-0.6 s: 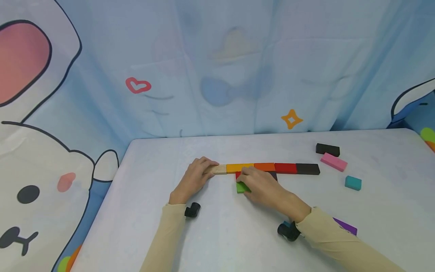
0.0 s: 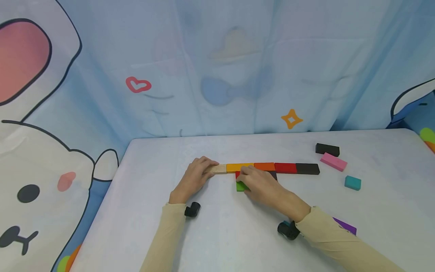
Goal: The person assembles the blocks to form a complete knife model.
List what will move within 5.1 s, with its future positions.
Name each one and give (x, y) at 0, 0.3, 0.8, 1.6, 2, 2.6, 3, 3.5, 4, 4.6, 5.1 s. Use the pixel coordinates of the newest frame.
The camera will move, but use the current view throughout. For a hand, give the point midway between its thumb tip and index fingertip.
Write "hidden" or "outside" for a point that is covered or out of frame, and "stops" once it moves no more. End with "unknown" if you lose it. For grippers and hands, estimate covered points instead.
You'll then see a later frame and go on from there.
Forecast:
short natural wood block: hidden hidden (296, 213) (295, 212) (295, 209) (271, 197) (251, 197) (247, 197) stops
left hand: (229, 169) (229, 169) (229, 169) (229, 169) (229, 169) (229, 169) (229, 168) (229, 168) (229, 168) (229, 169) (253, 177)
right hand: (252, 185) (258, 181) (281, 189) (295, 209) (300, 207) (276, 197) (258, 196) (255, 196) (253, 196) (257, 196) (278, 199)

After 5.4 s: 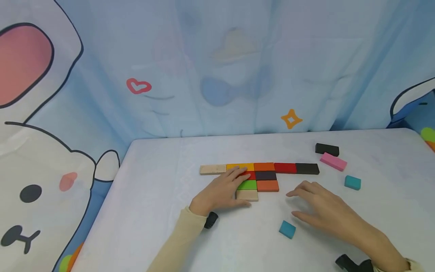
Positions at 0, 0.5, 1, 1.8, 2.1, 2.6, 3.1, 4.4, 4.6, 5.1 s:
purple block: (340, 227) (340, 227) (340, 226) (284, 195) (272, 197) stops
right hand: (299, 207) (331, 221) (338, 223) (288, 196) (277, 196) (274, 197) (274, 197) (298, 186) (314, 176) (338, 161)

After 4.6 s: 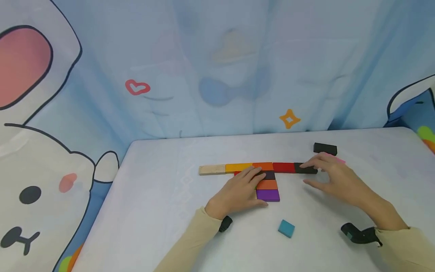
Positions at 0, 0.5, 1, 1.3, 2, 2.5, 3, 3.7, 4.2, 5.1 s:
pink block: (336, 159) (332, 160) (331, 160) (333, 160) (293, 171) (287, 175) stops
right hand: (313, 175) (337, 160) (338, 159) (339, 160) (299, 173) (293, 177) (293, 176) (292, 177) (296, 172) (331, 149)

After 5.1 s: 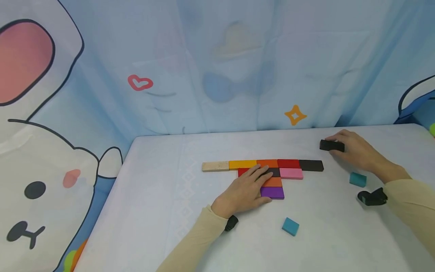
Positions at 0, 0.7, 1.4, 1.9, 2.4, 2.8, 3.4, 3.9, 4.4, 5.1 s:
black block: (332, 146) (318, 150) (295, 176) (294, 183) stops
small teal block: (358, 179) (358, 179) (358, 179) (358, 179) (358, 179) (358, 179) (358, 179) (358, 178) (345, 176) (311, 173)
right hand: (337, 146) (323, 151) (300, 176) (300, 183) (298, 183) (298, 184) (327, 176) (359, 176) (349, 175) (315, 174)

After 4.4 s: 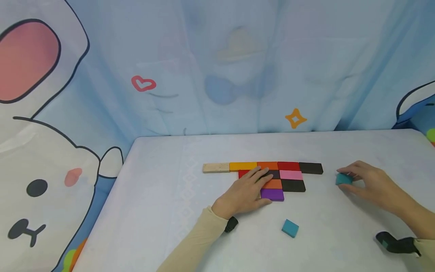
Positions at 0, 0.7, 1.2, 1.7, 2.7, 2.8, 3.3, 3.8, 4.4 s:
small teal block: (344, 179) (310, 176) stops
small blue block: (290, 228) (290, 228) (290, 228) (290, 228) (291, 227) (292, 227) (296, 205) (292, 197) hidden
right hand: (347, 179) (315, 177) (313, 178) (314, 179) (294, 229) (296, 228) (299, 207) (297, 198) unknown

